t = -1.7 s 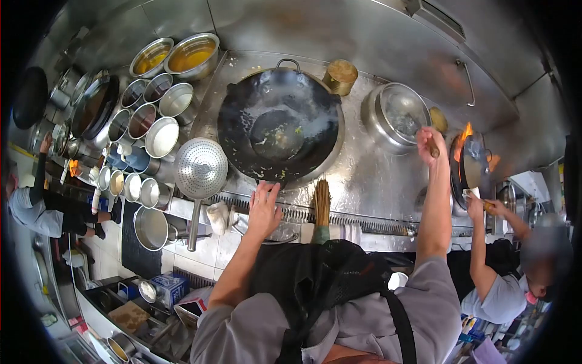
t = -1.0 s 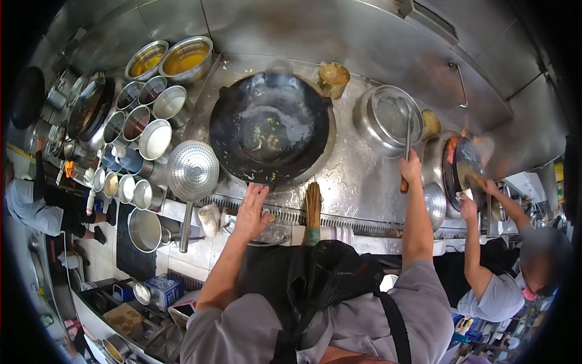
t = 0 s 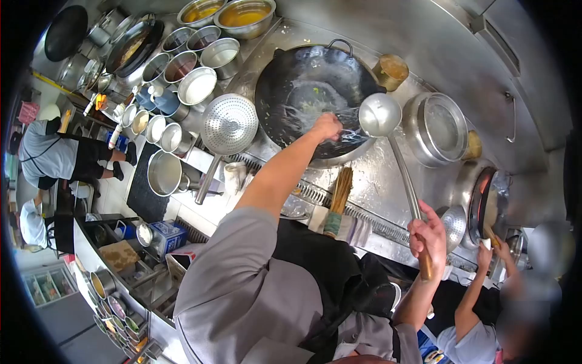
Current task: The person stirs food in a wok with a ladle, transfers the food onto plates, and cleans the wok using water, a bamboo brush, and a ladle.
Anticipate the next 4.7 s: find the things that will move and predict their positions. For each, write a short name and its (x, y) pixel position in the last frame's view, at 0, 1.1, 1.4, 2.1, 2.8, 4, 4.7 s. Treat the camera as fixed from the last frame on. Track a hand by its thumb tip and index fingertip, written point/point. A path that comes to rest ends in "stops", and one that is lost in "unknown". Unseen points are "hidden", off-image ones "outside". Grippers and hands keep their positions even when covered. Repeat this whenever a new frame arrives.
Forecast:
steel ladle with wooden handle: (403, 170) (446, 163) (441, 161) (450, 156) (437, 158) (229, 140) (252, 162)
bamboo wok brush: (340, 200) (340, 200) (340, 200) (340, 200) (340, 200) (344, 194) (319, 82)
left hand: (339, 126)/(338, 125) (417, 142)/(417, 129) (460, 148)/(451, 141) (310, 154)/(308, 149) (300, 170)/(303, 161) (212, 163)/(209, 155) (243, 179)/(243, 176)
right hand: (420, 223)/(420, 202) (438, 183)/(433, 177) (421, 186)/(420, 186) (445, 161)/(447, 162) (445, 160)/(436, 161) (335, 212)/(354, 196) (318, 122)/(313, 106)

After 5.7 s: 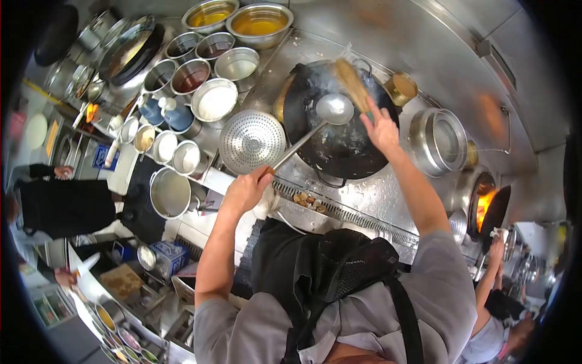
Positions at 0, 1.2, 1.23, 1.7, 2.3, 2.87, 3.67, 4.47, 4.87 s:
steel ladle with wooden handle: (302, 142) (303, 115) (303, 114) (307, 138) (307, 132) (308, 123) (309, 140) (314, 146) (309, 149)
bamboo wok brush: (356, 91) (354, 136) (350, 134) (360, 118) (362, 124) (352, 139) (329, 129) (362, 111) (413, 82)
left hand: (271, 176)/(268, 170) (264, 141)/(269, 127) (264, 140)/(269, 125) (270, 158)/(271, 149) (270, 161)/(269, 149) (263, 152)/(267, 136) (271, 169)/(274, 170) (276, 181)/(276, 167) (272, 173)/(279, 181)
right hand: (363, 119)/(368, 100) (355, 150)/(364, 136) (352, 149)/(360, 140) (371, 137)/(380, 119) (368, 145)/(373, 127) (351, 154)/(356, 145) (335, 156)/(346, 136) (370, 139)/(379, 119) (406, 114)/(423, 101)

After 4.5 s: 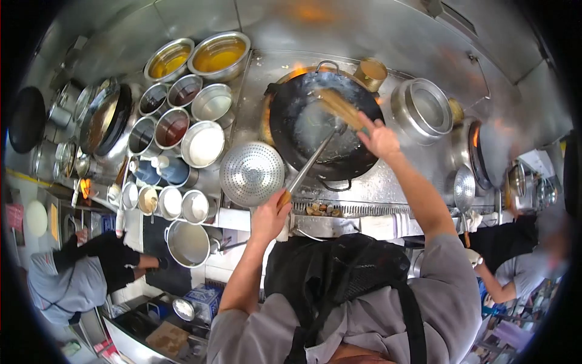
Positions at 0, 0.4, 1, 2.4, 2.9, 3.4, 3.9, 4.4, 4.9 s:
steel ladle with wooden handle: (312, 160) (308, 165) (307, 153) (299, 152) (298, 151) (302, 156) (308, 160) (305, 153) (303, 154)
bamboo wok brush: (344, 110) (382, 69) (362, 108) (357, 107) (331, 119) (349, 98) (350, 120) (364, 118) (360, 107)
left hand: (288, 203)/(284, 191) (282, 198)/(290, 202) (282, 194)/(295, 197) (277, 199)/(281, 200) (280, 197)/(287, 199) (283, 206)/(277, 189) (281, 205)/(296, 206) (282, 196)/(299, 196) (285, 200)/(297, 198)
right hand: (360, 135)/(362, 113) (385, 102)/(398, 84) (367, 134)/(375, 113) (369, 126)/(371, 107) (347, 148)/(348, 126) (363, 124)/(367, 103) (361, 149)/(364, 129) (373, 140)/(377, 121) (364, 136)/(367, 117)

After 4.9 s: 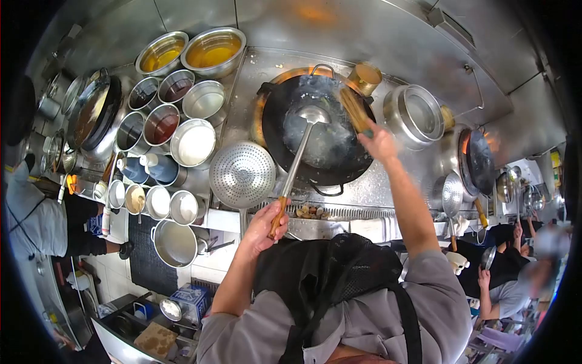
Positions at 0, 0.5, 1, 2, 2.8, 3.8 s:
steel ladle with wooden handle: (298, 157) (303, 159) (309, 156) (310, 149) (322, 152) (314, 160)
bamboo wok brush: (356, 112) (346, 117) (362, 104) (486, 73) (407, 134) (311, 174)
left hand: (278, 204)/(290, 202) (283, 211)/(278, 199) (283, 200)/(289, 202) (275, 205)/(268, 195) (261, 212)/(259, 201) (279, 210)/(295, 221)
right hand: (358, 141)/(361, 122) (355, 138)/(357, 119) (359, 132)/(372, 111) (468, 97)/(494, 87) (435, 148)/(426, 126) (340, 192)/(333, 168)

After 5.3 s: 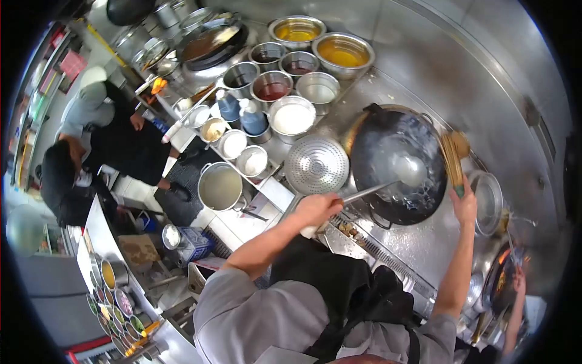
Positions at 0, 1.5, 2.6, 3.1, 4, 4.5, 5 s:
steel ladle with wooden handle: (371, 190) (434, 184) (455, 291) (448, 208) stops
bamboo wok brush: (453, 164) (494, 178) (440, 301) (436, 216) (404, 145) (425, 202) (408, 192)
folded white cloth: (310, 229) (310, 229) (310, 229) (317, 220) (370, 226) (363, 213) (365, 214)
left hand: (341, 207)/(336, 202) (330, 197)/(336, 184) (389, 283)/(389, 275) (327, 239)/(320, 228) (373, 215)/(378, 222) (371, 207)/(367, 210) (368, 208)/(370, 208)
right hand: (452, 193)/(463, 175) (495, 233)/(510, 203) (426, 315)/(431, 311) (440, 246)/(452, 230) (401, 167)/(411, 159) (436, 220)/(437, 204) (412, 216)/(419, 197)

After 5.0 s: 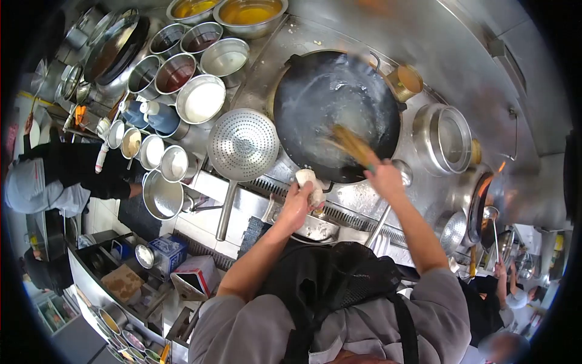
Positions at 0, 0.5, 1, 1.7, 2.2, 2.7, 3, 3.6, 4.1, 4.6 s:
bamboo wok brush: (356, 148) (303, 119) (349, 116) (318, 103) (361, 128) (371, 106) (309, 116) (329, 143) (325, 121) (338, 117)
right hand: (367, 175)/(370, 151) (319, 150)/(323, 130) (358, 140)/(362, 120) (326, 129)/(332, 116) (374, 147)/(373, 129) (376, 131)/(383, 112) (324, 142)/(331, 127) (339, 172)/(344, 151) (335, 149)/(343, 131) (342, 145)/(351, 126)

